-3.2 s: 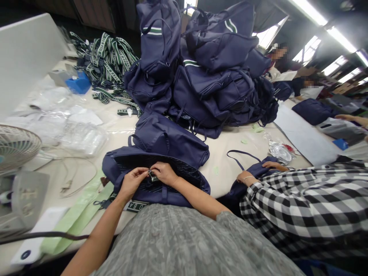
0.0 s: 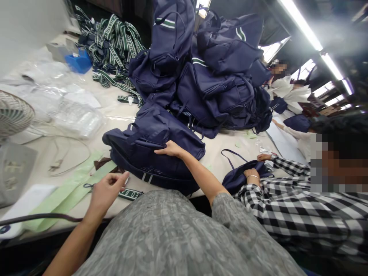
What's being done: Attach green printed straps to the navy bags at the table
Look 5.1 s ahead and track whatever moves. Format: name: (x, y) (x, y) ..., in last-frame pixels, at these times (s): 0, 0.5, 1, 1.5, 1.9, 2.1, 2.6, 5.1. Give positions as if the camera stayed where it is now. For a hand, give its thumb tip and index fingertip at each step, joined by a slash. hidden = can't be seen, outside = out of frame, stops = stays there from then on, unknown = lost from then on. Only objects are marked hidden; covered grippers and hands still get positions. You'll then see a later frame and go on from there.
navy bag with green and white stripe: (152, 161) (151, 162) (148, 159) (151, 162) (151, 163) (150, 163) (150, 161) (143, 168)
left hand: (129, 174)/(123, 181) (151, 172)/(151, 176) (153, 172)/(152, 172) (152, 174)/(151, 179) (154, 172)/(153, 178) (157, 172)/(155, 180) (157, 172)/(153, 178) (111, 145)/(108, 146)
right hand: (154, 154)/(159, 153) (153, 153)/(157, 153) (155, 171)/(157, 166) (157, 163)/(156, 161) (158, 166)/(157, 164) (160, 166)/(158, 165) (161, 161)/(157, 160) (185, 186)/(187, 178)

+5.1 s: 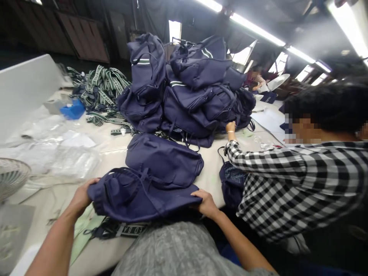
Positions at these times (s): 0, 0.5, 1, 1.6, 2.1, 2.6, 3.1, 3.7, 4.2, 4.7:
navy bag with green and white stripe: (144, 197) (131, 181) (181, 121) (175, 134) (173, 123) (157, 133) (150, 135) stops
navy bag with green and white stripe: (164, 159) (164, 159) (164, 159) (163, 159) (158, 147) (156, 162) (155, 171) (153, 175) (147, 175) (149, 177)
right hand: (190, 206)/(190, 197) (212, 190)/(219, 182) (225, 117)/(235, 115) (201, 141)/(205, 140) (199, 137)/(202, 135) (184, 152)/(187, 151) (178, 159)/(172, 155) (164, 161)/(163, 163) (152, 162)/(154, 167) (154, 176)/(157, 175)

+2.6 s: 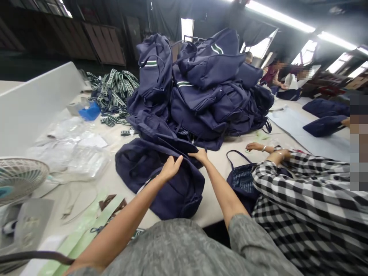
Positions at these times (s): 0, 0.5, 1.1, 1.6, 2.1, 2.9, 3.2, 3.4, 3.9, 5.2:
navy bag with green and white stripe: (163, 136) (153, 138) stops
navy bag with green and white stripe: (154, 170) (154, 180) (149, 185) (134, 191) (137, 192) (133, 192) (134, 192) (134, 191) (145, 183) (144, 188)
right hand: (189, 156)/(193, 155) (181, 166)/(175, 161) (168, 166)/(167, 168) (154, 169)/(156, 173) (154, 184)/(158, 182) (162, 179)/(167, 179) (162, 184)/(158, 174) (167, 181)/(163, 177) (174, 179)/(175, 182) (159, 186)/(160, 181)

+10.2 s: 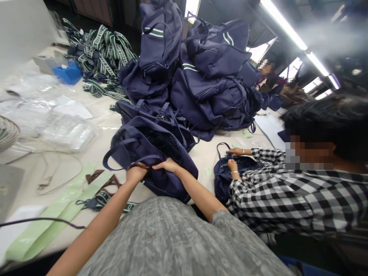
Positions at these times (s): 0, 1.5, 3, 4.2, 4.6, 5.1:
navy bag with green and white stripe: (154, 158) (154, 159) (155, 160) (151, 160) (161, 165) (162, 164)
left hand: (148, 167)/(147, 171) (118, 191)/(120, 190) (145, 178)/(150, 172) (166, 156)/(162, 153) (172, 155)/(173, 152) (167, 153)/(168, 156)
right hand: (152, 168)/(155, 161) (153, 168)/(156, 160) (176, 147)/(178, 140) (182, 148)/(182, 152) (183, 148)/(185, 151) (184, 148)/(186, 152)

